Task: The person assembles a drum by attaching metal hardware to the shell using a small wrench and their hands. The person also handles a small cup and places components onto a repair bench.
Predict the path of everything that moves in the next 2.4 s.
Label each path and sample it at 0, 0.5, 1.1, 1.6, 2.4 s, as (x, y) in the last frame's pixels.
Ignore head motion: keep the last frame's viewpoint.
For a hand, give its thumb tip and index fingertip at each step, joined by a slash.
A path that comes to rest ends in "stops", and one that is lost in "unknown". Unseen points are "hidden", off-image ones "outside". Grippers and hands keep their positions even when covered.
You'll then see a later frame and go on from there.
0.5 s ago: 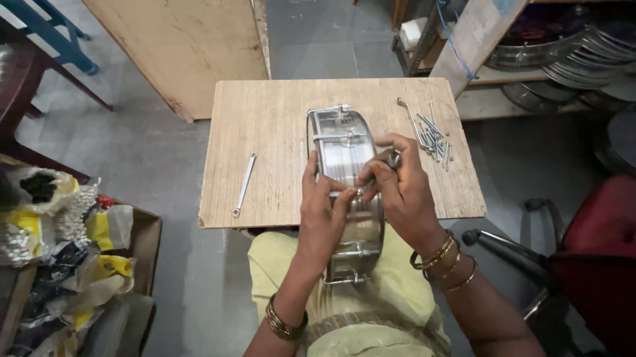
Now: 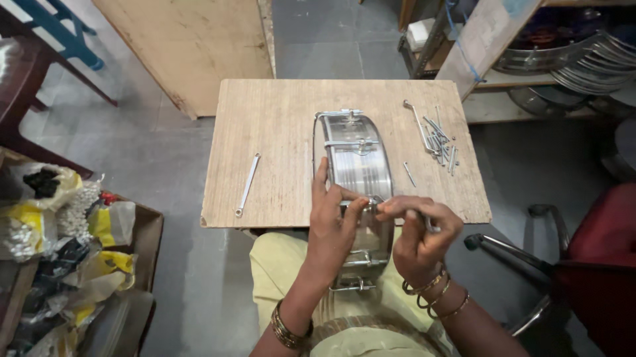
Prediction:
small metal socket wrench: (423, 218) (423, 199) (422, 179) (436, 201) (415, 237)
right hand: (407, 210)/(422, 205) (402, 238)/(418, 241) (406, 182)/(416, 170) (418, 192)/(430, 183) (398, 221)/(409, 219)

